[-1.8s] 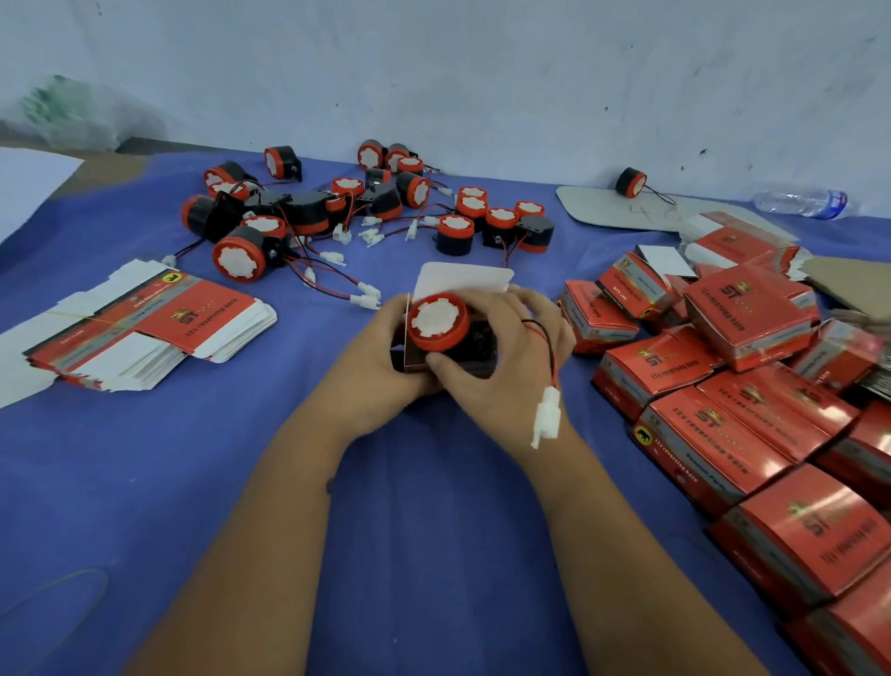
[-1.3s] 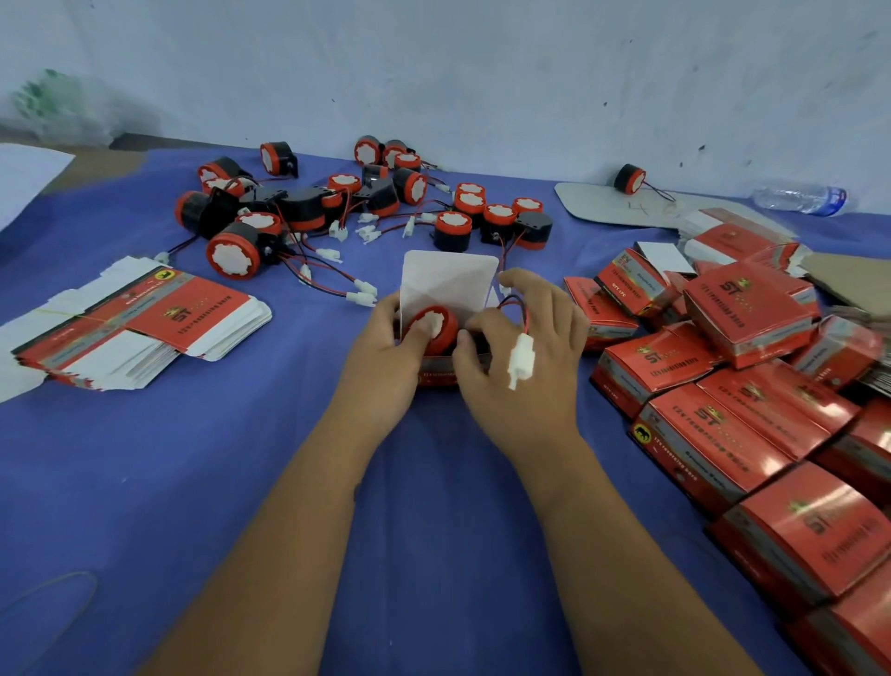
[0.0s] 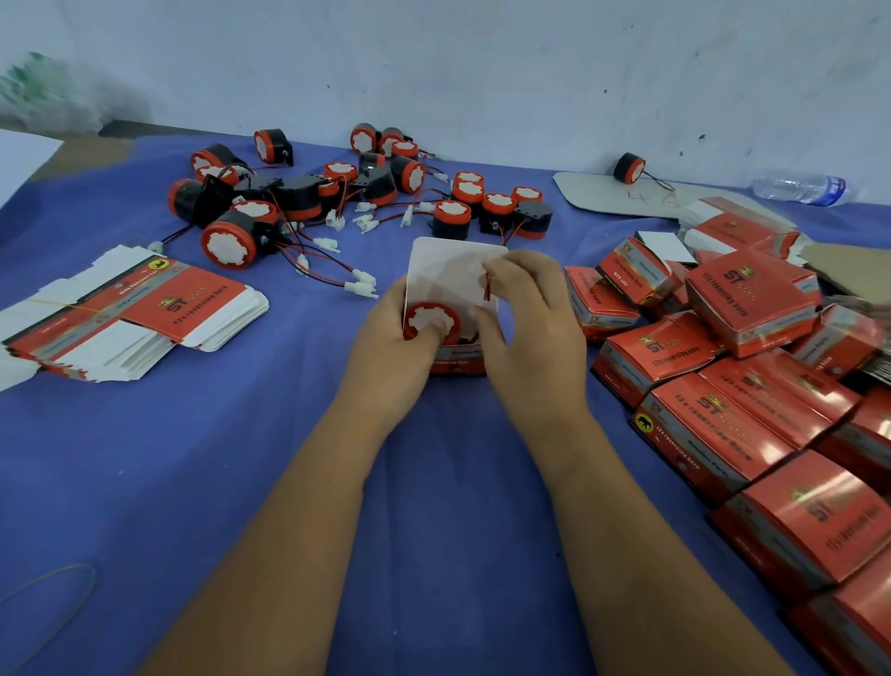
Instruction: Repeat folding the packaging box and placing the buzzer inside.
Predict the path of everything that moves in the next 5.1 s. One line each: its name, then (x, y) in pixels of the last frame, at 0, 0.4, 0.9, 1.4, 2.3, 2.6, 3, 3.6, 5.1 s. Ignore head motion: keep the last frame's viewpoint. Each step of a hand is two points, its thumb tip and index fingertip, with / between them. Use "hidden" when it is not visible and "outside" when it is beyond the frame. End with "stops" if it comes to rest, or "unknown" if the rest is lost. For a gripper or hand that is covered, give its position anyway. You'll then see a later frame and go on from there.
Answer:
red packaging box: (452, 332) (452, 334) (447, 333) (444, 335) (439, 343) (436, 348) (441, 338) (437, 327) (548, 331)
left hand: (440, 310)/(440, 275) (439, 313)/(441, 281) (444, 312)/(436, 283) (392, 285)/(424, 287) (420, 350)/(427, 303) (417, 312)/(429, 295) (430, 346)/(428, 308) (421, 328)/(413, 312) (326, 293)/(358, 266)
right hand: (480, 310)/(485, 276) (481, 320)/(474, 321) (470, 316)/(469, 323) (458, 311)/(444, 313) (451, 341)/(449, 305) (454, 319)/(448, 298) (460, 323)/(465, 307) (459, 331)/(461, 324) (434, 346)/(415, 319)

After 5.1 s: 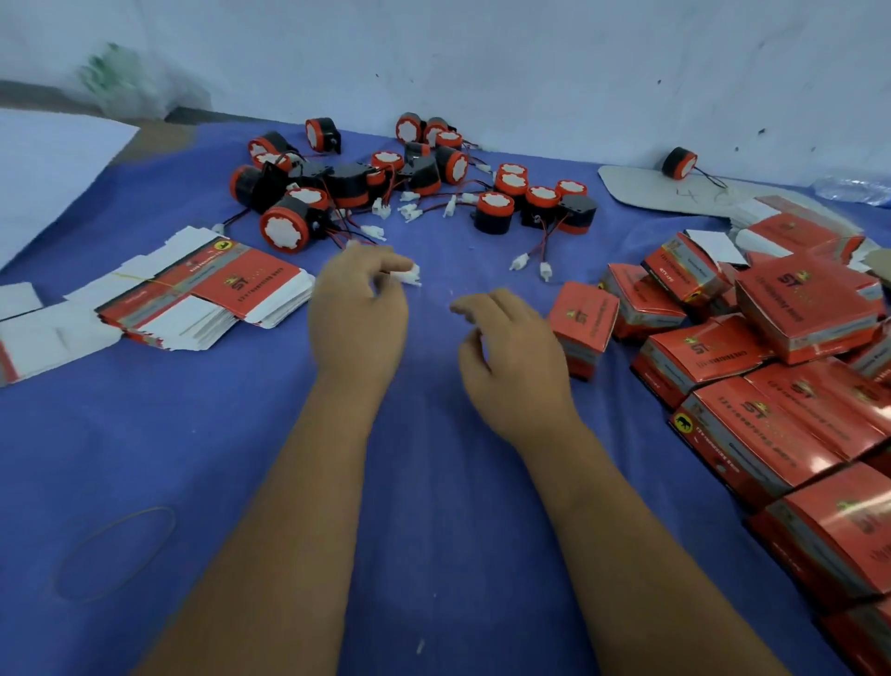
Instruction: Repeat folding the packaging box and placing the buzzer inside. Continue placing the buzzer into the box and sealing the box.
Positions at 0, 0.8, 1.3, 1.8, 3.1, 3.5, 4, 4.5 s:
banded stack of flat boxes: (203, 287) (256, 293) (269, 290) (338, 304) (403, 309) (402, 318) (399, 315) (373, 339)
thin stack of flat boxes: hidden hidden hidden hidden hidden (470, 273) (463, 273) (470, 320)
left hand: (375, 278)/(405, 254) (353, 278)/(347, 333) (325, 276)/(337, 318) (322, 277)/(277, 250) (384, 284)/(373, 247) (386, 277)/(419, 279) (388, 289)/(405, 287) (337, 261)/(339, 287)
right hand: (475, 334)/(457, 307) (473, 309)/(469, 286) (354, 277)/(375, 293) (392, 299)/(388, 288) (448, 266)/(457, 244) (491, 264)/(495, 261) (486, 265)/(512, 255) (477, 296)/(478, 304)

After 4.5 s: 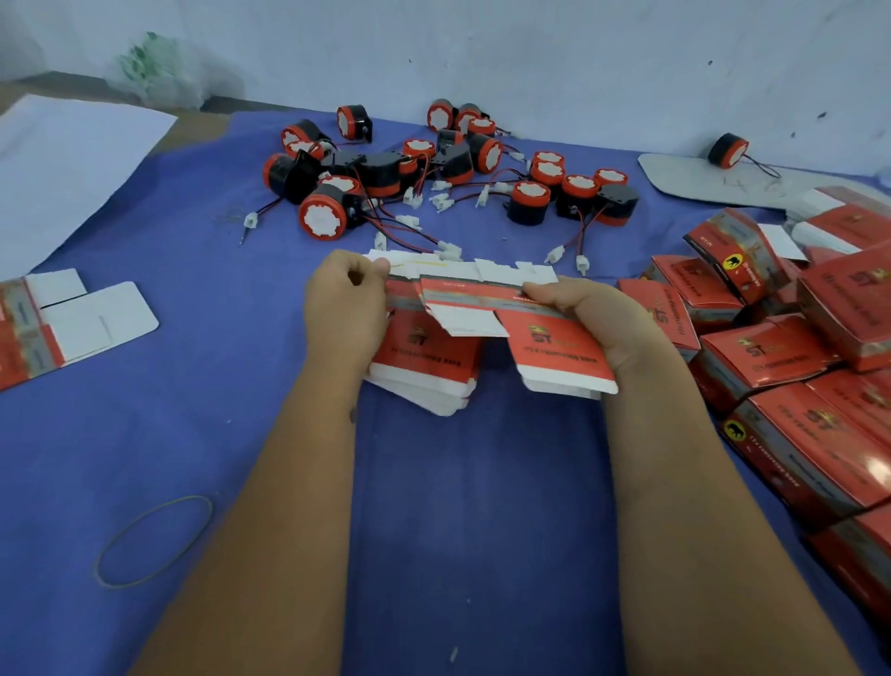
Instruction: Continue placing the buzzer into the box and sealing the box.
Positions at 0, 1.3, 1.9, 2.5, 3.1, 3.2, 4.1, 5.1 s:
banded stack of flat boxes: (411, 334) (219, 316) stops
thin stack of flat boxes: (515, 318) (460, 248) stops
red packaging box: hidden (543, 247) (453, 233) (426, 243) (499, 255) (496, 260) (505, 300) (511, 292)
left hand: (373, 252)/(374, 279) (340, 278)/(337, 240) (397, 260)/(372, 188) (387, 217)/(383, 179) (475, 231)/(473, 203) (473, 235)/(475, 210) (473, 272)/(498, 229) (470, 246)/(454, 225)
right hand: (516, 292)/(517, 300) (594, 253)/(614, 251) (512, 277)/(503, 278) (495, 292)/(481, 281) (547, 263)/(535, 264) (544, 254)/(557, 216) (519, 279)/(513, 240) (555, 263)/(531, 252)

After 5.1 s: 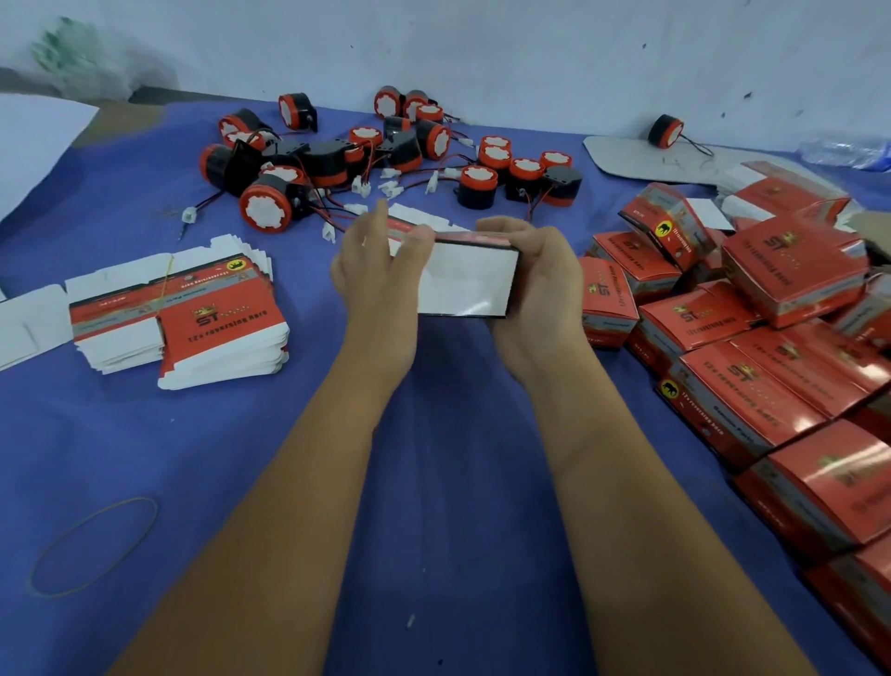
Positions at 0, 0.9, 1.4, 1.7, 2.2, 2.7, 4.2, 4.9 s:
red packaging box: (457, 272) (300, 241) (210, 223) (351, 203) (423, 246) (416, 247) (437, 285) (437, 283)
red and black buzzer: (270, 205) (288, 172) (297, 155) (336, 189) (420, 262) (412, 272) (419, 280) (422, 279)

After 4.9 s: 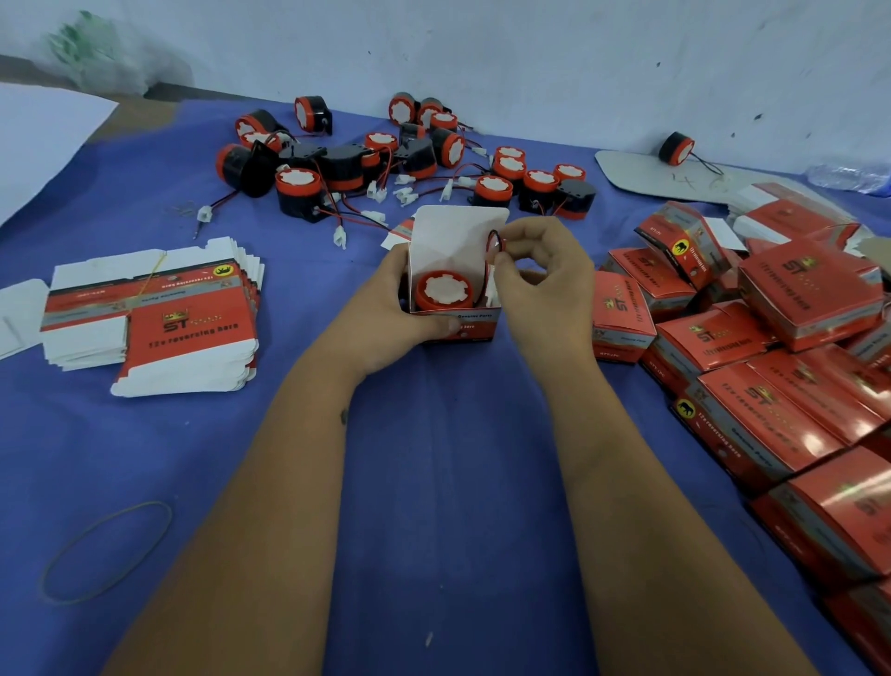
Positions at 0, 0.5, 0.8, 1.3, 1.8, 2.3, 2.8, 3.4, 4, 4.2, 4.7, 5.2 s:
red packaging box: (454, 293) (451, 292) (454, 292) (456, 304) (459, 299) (460, 306) (458, 310) (457, 306) (462, 299) (458, 298) (518, 234) (658, 262)
left hand: (459, 323)/(439, 249) (448, 272)/(437, 221) (428, 278)/(446, 237) (432, 278)/(460, 262) (449, 264)/(452, 248) (453, 279)/(450, 260) (446, 318)/(446, 268) (449, 287)/(458, 263) (451, 300)/(448, 278) (451, 290)/(447, 284) (381, 252)/(401, 238) (403, 267)/(405, 279)
right hand: (503, 258)/(500, 233) (479, 274)/(468, 259) (485, 263)/(463, 239) (481, 295)/(463, 270) (480, 273)/(463, 258) (487, 286)/(468, 262) (484, 314)/(461, 272) (475, 288)/(475, 271) (476, 313)/(467, 292) (478, 310)/(466, 302) (502, 258)/(531, 235) (482, 296)/(478, 254)

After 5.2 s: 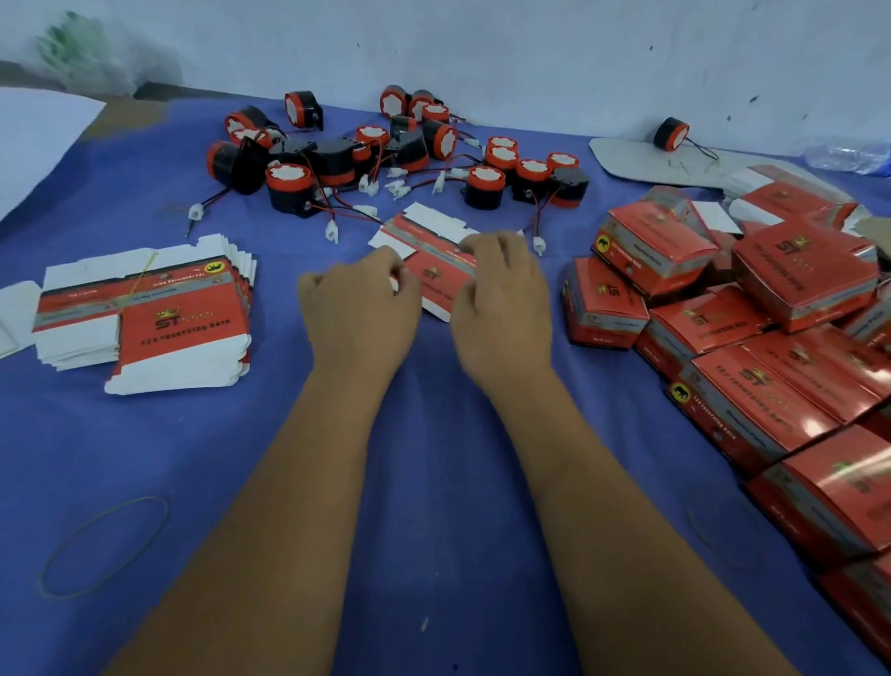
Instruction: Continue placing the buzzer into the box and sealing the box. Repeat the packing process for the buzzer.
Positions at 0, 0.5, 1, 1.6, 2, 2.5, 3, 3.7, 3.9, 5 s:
red packaging box: (434, 259) (405, 291) (461, 182) (383, 223) (352, 214) (388, 239) (484, 276) (449, 264) (452, 267) (457, 290)
left hand: (394, 259)/(396, 271) (441, 301)/(366, 249) (355, 219)/(304, 177) (377, 206)/(346, 174) (349, 198)/(312, 181) (369, 198)/(351, 146) (513, 340)/(488, 202) (453, 243)/(439, 196) (458, 261)/(423, 216) (435, 257)/(459, 236)
right hand: (473, 286)/(469, 244) (462, 284)/(465, 262) (519, 223)/(534, 224) (459, 260)/(456, 266) (430, 275)/(423, 269) (436, 275)/(429, 282) (552, 257)/(545, 266) (484, 236)/(487, 225) (481, 253)/(479, 228) (470, 253)/(450, 238)

